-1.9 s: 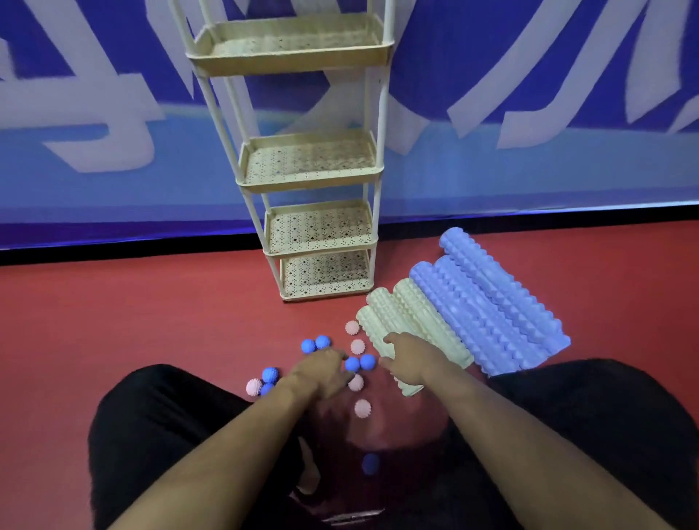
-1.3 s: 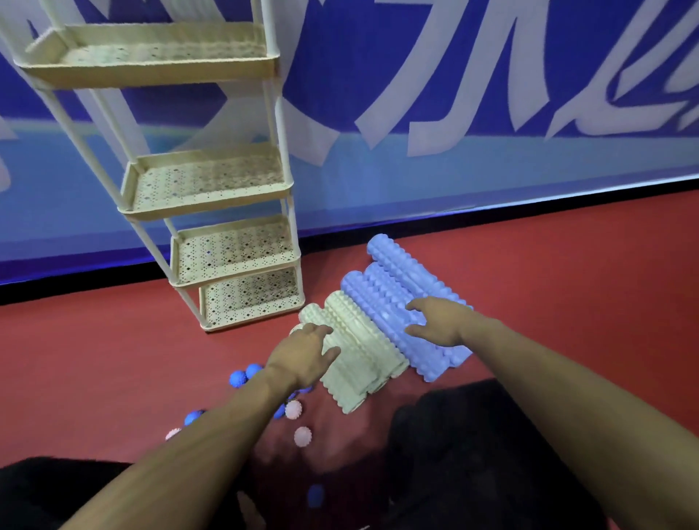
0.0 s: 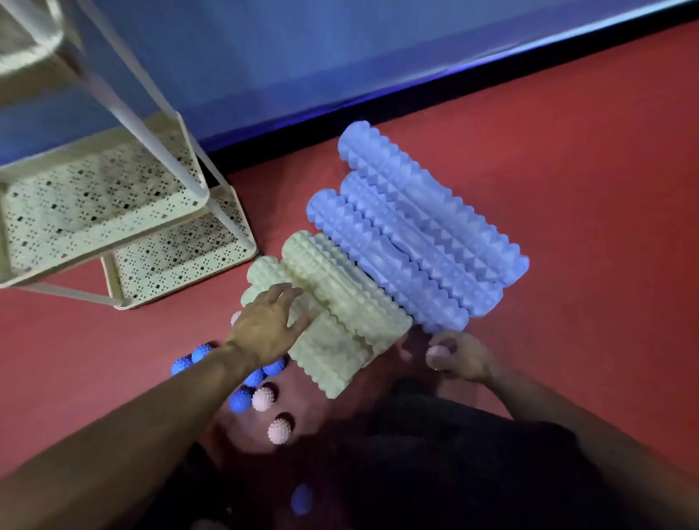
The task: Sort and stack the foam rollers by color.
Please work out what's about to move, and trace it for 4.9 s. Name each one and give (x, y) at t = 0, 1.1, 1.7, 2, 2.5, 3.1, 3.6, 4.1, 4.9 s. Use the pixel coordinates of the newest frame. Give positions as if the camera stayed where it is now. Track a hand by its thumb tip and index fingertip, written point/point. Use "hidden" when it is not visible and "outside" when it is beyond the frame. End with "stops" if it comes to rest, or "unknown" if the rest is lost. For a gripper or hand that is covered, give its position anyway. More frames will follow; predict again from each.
pink spiky ball: (438, 355) hidden (43, 497) (165, 408) (225, 370) (221, 375) stops
pink spiky ball: hidden hidden hidden (241, 272) (241, 272) (220, 296) (203, 316) (215, 350) (224, 341)
pink spiky ball: (116, 452) (116, 452) (116, 452) (116, 452) (116, 452) (116, 452) (116, 452) (114, 449) (177, 421)
blue spiky ball: (136, 426) (136, 426) (136, 426) (136, 426) (136, 426) (136, 426) (136, 426) (136, 426) (160, 398)
blue spiky ball: (138, 452) (138, 452) (138, 452) (138, 452) (138, 452) (138, 452) (138, 452) (138, 452) (171, 437)

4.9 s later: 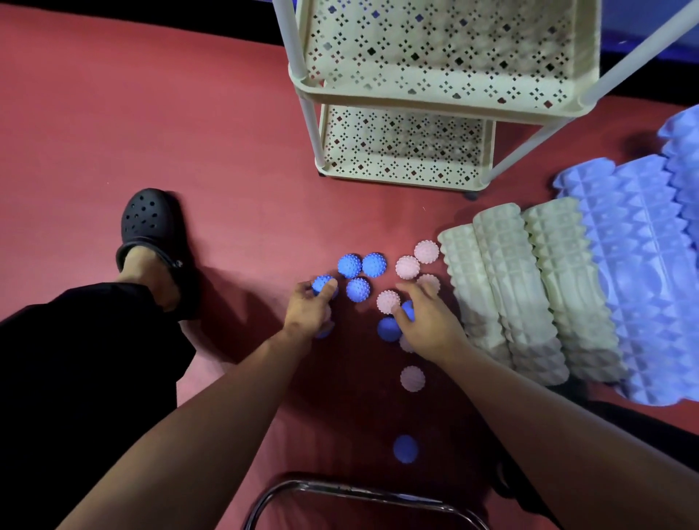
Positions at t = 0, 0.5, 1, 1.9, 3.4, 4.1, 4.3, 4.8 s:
pink spiky ball: (332, 317) (379, 325) (370, 319) (331, 326) stops
blue spiky ball: (322, 285) (359, 312) (324, 296) (331, 297) stops
blue spiky ball: (323, 330) (342, 325) (360, 320) stops
blue spiky ball: (405, 449) (405, 449) (405, 449) (405, 454) (413, 234) stops
blue spiky ball: (437, 314) (437, 314) (437, 314) (437, 314) (437, 314) (433, 318) (433, 317) (404, 321)
left hand: (335, 282)/(321, 287) (354, 305)/(372, 317) (330, 293)/(322, 301) (343, 353)/(327, 347) (361, 296)/(355, 300) (330, 290)/(329, 279) (331, 295)/(322, 279) (342, 291)/(332, 279)
right hand: (397, 309)/(399, 287) (364, 335)/(374, 311) (362, 324)/(370, 307) (397, 437)/(416, 429) (427, 244)/(422, 228) (436, 322)/(441, 300) (425, 325)/(441, 292) (428, 298)/(432, 284)

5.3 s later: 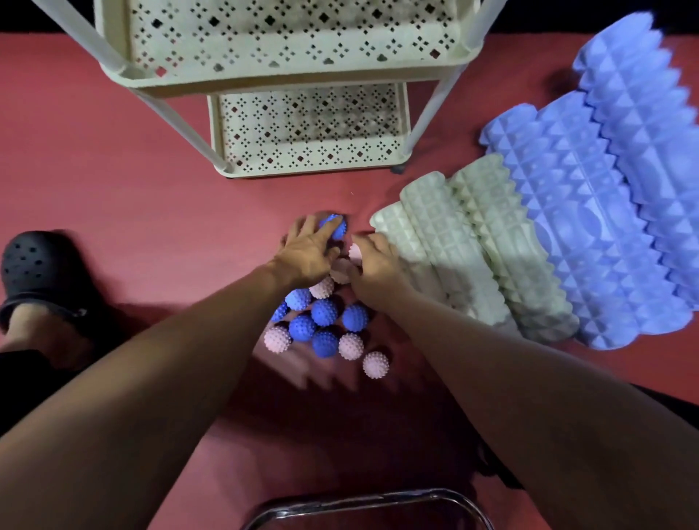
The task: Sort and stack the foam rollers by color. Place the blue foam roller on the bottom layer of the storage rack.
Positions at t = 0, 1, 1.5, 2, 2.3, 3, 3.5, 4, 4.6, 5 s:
blue spiky ball: (334, 227) (331, 250) stops
pink spiky ball: (376, 365) (384, 339) (376, 304) stops
left hand: (336, 249)/(337, 216) (283, 350)/(276, 339) (277, 332)/(272, 329) (284, 325)/(274, 311) (286, 324)/(275, 303) unknown
right hand: (345, 261)/(356, 239) (376, 343)/(389, 334) (371, 312)/(379, 308) (378, 318)/(385, 301) (400, 324)/(404, 301) outside/(589, 336) unknown

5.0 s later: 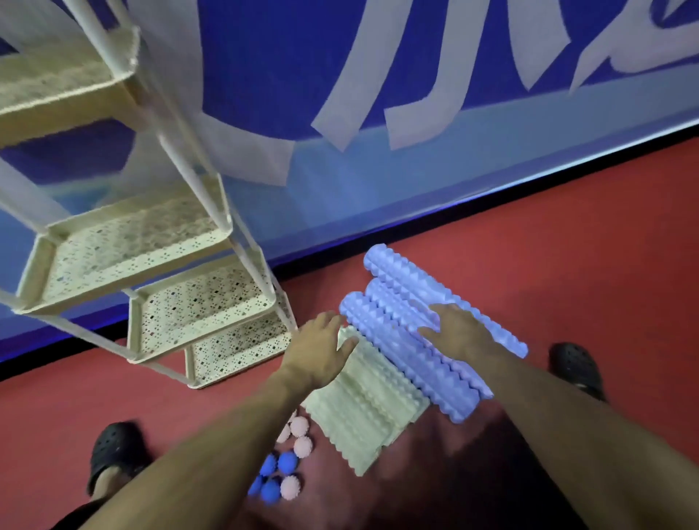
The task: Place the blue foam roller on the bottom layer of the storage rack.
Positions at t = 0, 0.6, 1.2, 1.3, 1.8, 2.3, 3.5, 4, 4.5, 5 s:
blue foam roller: (442, 299) (438, 299) (412, 283) (396, 291) (272, 320) (149, 390) (224, 405) (250, 364) (217, 351) (214, 349)
left hand: (354, 337)/(343, 317) (377, 342)/(365, 331) (367, 343)/(354, 329) (358, 341)/(344, 328) (224, 414)/(227, 407) outside/(5, 455) (122, 442)/(110, 396) (166, 404)/(157, 387) (192, 385)/(181, 369) (202, 385)/(190, 372)
right hand: (419, 329)/(432, 306) (452, 341)/(475, 308) (414, 333)/(441, 332) (393, 330)/(403, 337) (222, 392)/(215, 394) (109, 455)/(160, 403) (213, 448)/(250, 386) (227, 381)/(255, 352) (206, 370)/(233, 345) (227, 340)/(238, 331)

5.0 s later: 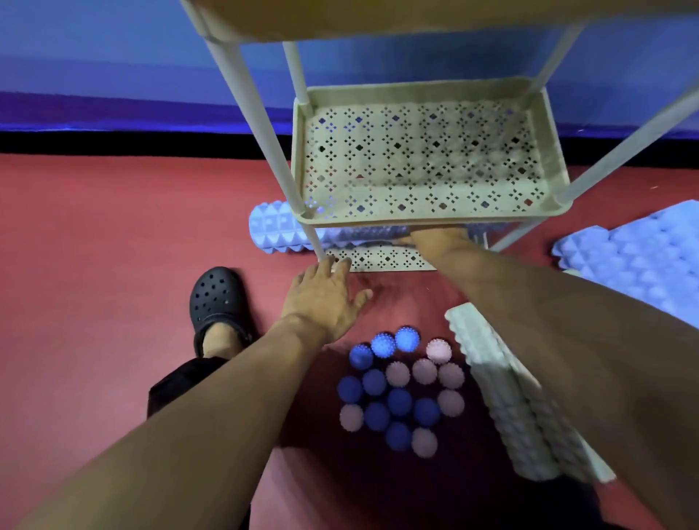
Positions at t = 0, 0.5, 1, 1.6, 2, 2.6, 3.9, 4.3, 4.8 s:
blue foam roller: (371, 232) (387, 220) (396, 219) stops
blue foam roller: (606, 268) (606, 268) (606, 268) (606, 268) (619, 340) (677, 329) hidden hidden (519, 380)
left hand: (369, 286)/(345, 255) (382, 285)/(359, 253) (444, 321)/(424, 267) (602, 362)/(571, 307) (579, 356)/(553, 314) (634, 345)/(580, 295) unknown
right hand: (404, 228)/(415, 219) (403, 234)/(419, 221) (497, 306)/(485, 273) (655, 372)/(680, 346) (619, 360)/(666, 336) (695, 358)/outside unknown

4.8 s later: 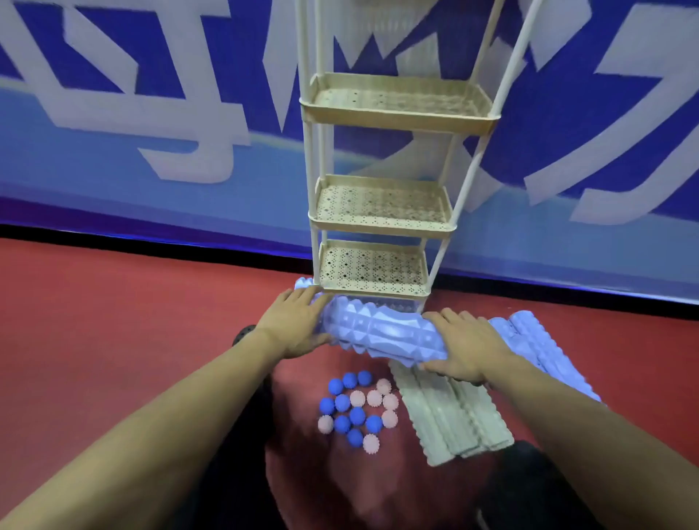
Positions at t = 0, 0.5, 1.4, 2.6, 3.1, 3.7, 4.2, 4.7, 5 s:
blue foam roller: (391, 332) (390, 332) (369, 305) (343, 299) (343, 297) (351, 305) (354, 302) (346, 296) (351, 296)
left hand: (336, 336)/(331, 289) (328, 327)/(317, 308) (344, 318)/(333, 305) (347, 325)/(333, 312) (345, 325)/(331, 314) (338, 314)/(315, 307) (332, 313)/(289, 294) (317, 299)/(280, 271) (315, 303)/(284, 273)
right hand: (418, 363)/(424, 315) (393, 358)/(410, 332) (373, 325)/(390, 306) (357, 310)/(368, 304) (375, 310)/(376, 307) (378, 328)/(391, 309) (404, 327)/(431, 310) (397, 320)/(402, 306) (398, 315)/(403, 309)

